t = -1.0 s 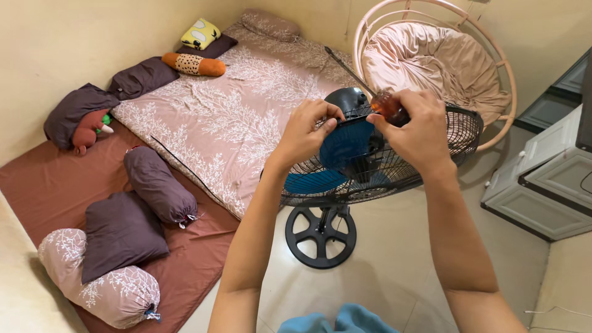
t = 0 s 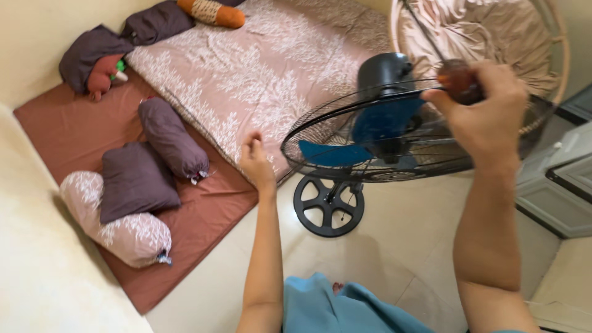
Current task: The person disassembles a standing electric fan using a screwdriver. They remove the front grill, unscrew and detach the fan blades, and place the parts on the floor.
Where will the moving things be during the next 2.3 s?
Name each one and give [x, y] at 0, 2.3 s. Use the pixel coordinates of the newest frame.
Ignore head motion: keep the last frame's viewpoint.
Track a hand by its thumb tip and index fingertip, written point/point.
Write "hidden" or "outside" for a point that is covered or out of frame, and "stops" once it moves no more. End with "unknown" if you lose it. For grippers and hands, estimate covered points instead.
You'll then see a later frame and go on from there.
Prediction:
left hand: [258, 138]/[260, 130] [331, 186]/[324, 179]

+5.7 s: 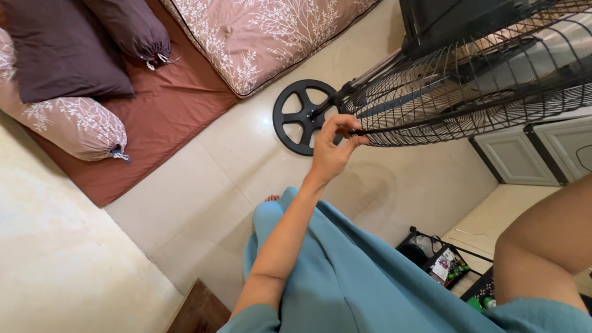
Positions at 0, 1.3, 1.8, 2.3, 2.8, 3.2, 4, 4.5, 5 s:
red-handled screwdriver: hidden hidden hidden hidden outside outside outside [385, 171] [340, 143]
left hand: [369, 139]/[362, 127] [380, 143]/[375, 137] [364, 132]/[365, 124] [317, 77]/[316, 69] [326, 82]/[323, 68] [322, 83]/[320, 67] [328, 88]/[329, 74] [323, 89]/[323, 76] [327, 89]/[329, 78]

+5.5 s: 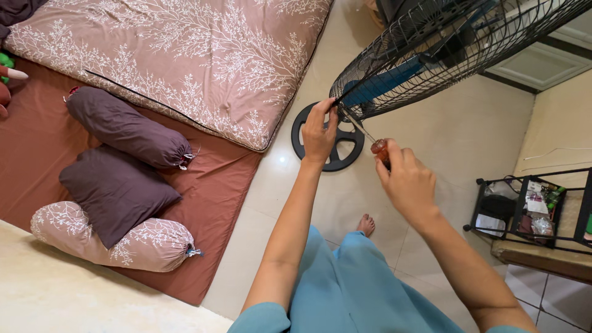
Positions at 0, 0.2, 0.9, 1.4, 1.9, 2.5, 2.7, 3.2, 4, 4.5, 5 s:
red-handled screwdriver: [375, 143] [368, 143] [375, 135] [371, 136] [368, 139] outside outside outside outside outside outside
left hand: [334, 108]/[332, 98] [333, 106]/[329, 97] [329, 105]/[326, 95] [328, 105]/[324, 93] [327, 105]/[323, 93] [331, 103]/[328, 91] [336, 106]/[337, 94] [349, 113]/[356, 105] [330, 104]/[338, 94] [284, 100]/[272, 84] outside
right hand: [376, 160]/[387, 142] [372, 161]/[382, 141] [378, 149]/[381, 136] [373, 151]/[381, 137] [373, 147]/[365, 154] [530, 4]/[534, 4] [533, 12]/[534, 12] [574, 15]/[564, 11] unknown

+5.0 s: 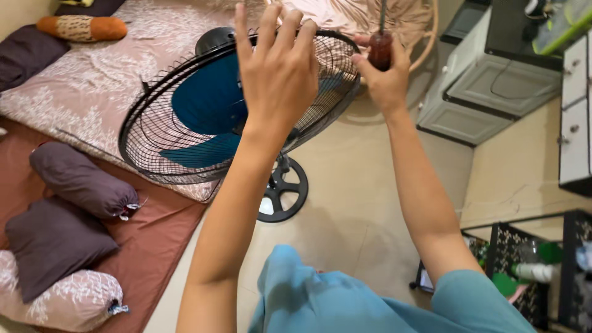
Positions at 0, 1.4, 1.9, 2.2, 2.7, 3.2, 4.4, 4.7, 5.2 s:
red-handled screwdriver: [381, 35] [312, 21] [316, 20] [312, 44] [329, 20] [320, 18] [344, 65] [338, 76] [330, 85]
left hand: [302, 40]/[308, 20] [332, 52]/[305, 35] [331, 50]/[306, 35] [332, 54]/[307, 37] [330, 56]/[305, 39] [338, 60]/[318, 40] [316, 52]/[286, 47] [344, 65]/[337, 53] [337, 77]/[333, 79]
right hand: [355, 56]/[363, 41] [327, 55]/[318, 36] [333, 50]/[321, 32] [337, 54]/[330, 40] [339, 50]/[332, 29] [333, 59]/[325, 39] [339, 90]/[341, 77] [333, 98]/[335, 86] [332, 95]/[332, 83]

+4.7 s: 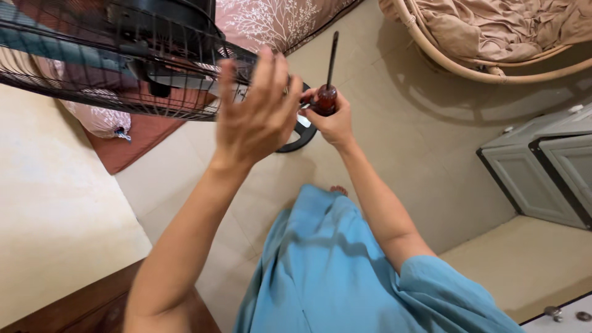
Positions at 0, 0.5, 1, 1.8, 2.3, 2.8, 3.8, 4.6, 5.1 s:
red-handled screwdriver: [328, 89] [304, 96] [318, 95] [320, 94] [340, 94] [363, 90] outside [312, 115] [285, 117]
left hand: [283, 98]/[282, 77] [289, 101]/[283, 100] [290, 106]/[284, 105] [295, 105]/[290, 110] [315, 109]/[318, 96] [132, 55]/outside [116, 39]/[33, 13] [78, 135]/[47, 103] [74, 178]/[55, 168]
right hand: [303, 112]/[316, 100] [299, 109]/[305, 95] [304, 117]/[306, 105] [302, 123]/[307, 110] [319, 112]/[324, 100] [333, 94]/[343, 88] [260, 1]/outside [295, 130]/[302, 124] [270, 126]/[275, 124]

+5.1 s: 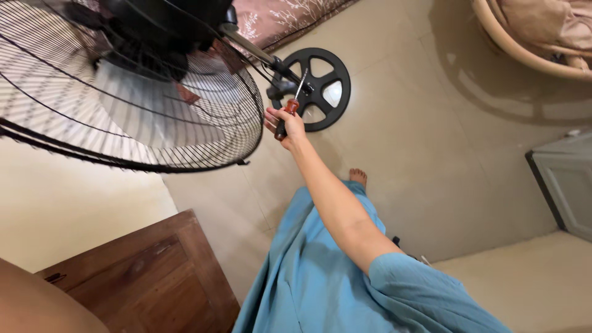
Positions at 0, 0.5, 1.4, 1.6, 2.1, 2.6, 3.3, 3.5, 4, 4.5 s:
red-handled screwdriver: [293, 104] [300, 98] [302, 94] [311, 99] [405, 108] [319, 58] [411, 178] [394, 172] [231, 170] [177, 154]
black wire front fan grill: [116, 102] [144, 115] [143, 116] [138, 109] outside [48, 92] [179, 101] [143, 141] [177, 184] [113, 147]
left hand: [56, 164]/[41, 151] [71, 201]/[69, 200] [90, 222]/[70, 209] [91, 208]/[65, 197] [62, 94]/outside outside [24, 99]/outside [68, 102]/[54, 83] [209, 143]/[211, 148] [185, 177]/[181, 170]
right hand: [275, 112]/[282, 111] [288, 104]/[287, 103] [291, 110]/[291, 103] [300, 112]/[302, 108] [359, 117]/[378, 113] [267, 71]/[294, 68] [382, 157]/[414, 158] [342, 172]/[363, 180] [231, 178]/[231, 171] [178, 158]/[176, 152]

